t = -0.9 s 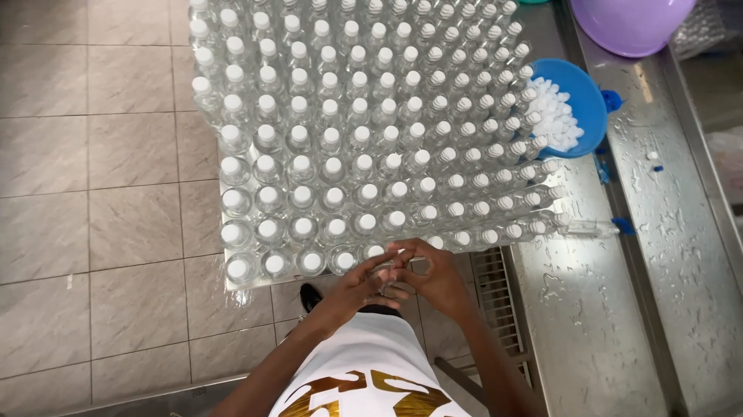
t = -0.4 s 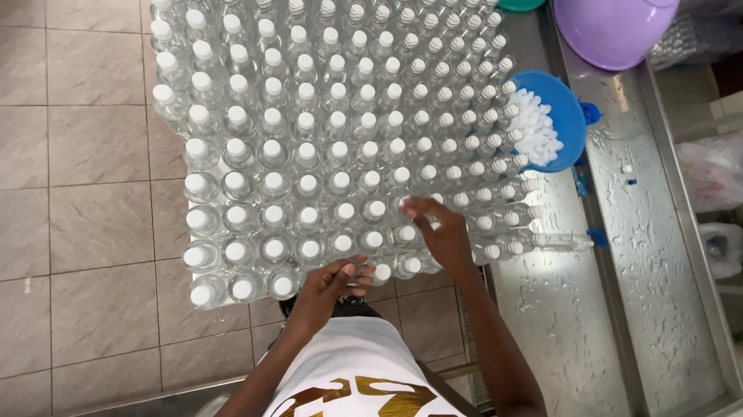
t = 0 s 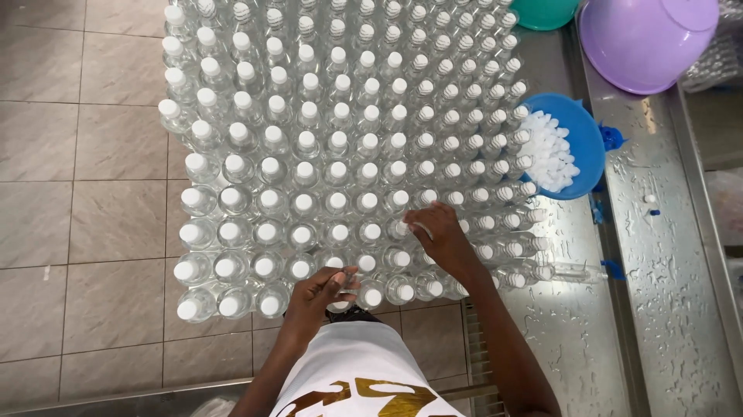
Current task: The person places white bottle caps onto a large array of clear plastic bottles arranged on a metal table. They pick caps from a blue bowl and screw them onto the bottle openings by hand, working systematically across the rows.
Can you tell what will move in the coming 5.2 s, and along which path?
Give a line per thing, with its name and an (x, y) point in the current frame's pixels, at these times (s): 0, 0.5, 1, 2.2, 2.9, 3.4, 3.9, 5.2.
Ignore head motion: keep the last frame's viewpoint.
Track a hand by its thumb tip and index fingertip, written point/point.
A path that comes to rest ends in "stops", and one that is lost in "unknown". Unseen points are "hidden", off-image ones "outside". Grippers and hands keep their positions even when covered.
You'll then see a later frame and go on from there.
bunch of clear plastic seal bands: (341, 286) (348, 285) (359, 275) (324, 290) (320, 296) (330, 291) (360, 280) hidden
clear plastic seal band: hidden hidden (380, 266) (404, 195) (404, 200) (399, 197) hidden hidden
left hand: (341, 276)/(356, 271) (353, 275)/(363, 274) (373, 267)/(368, 271) (325, 264)/(345, 248) (319, 268)/(341, 253) (329, 263)/(352, 252) (347, 241)/(359, 229) (285, 248)/(309, 229)
right hand: (410, 227)/(406, 222) (412, 237)/(408, 235) (387, 283)/(390, 251) (405, 196)/(408, 188) (405, 205)/(405, 198) (399, 211)/(391, 195) (385, 253)/(378, 225) (406, 163)/(407, 157)

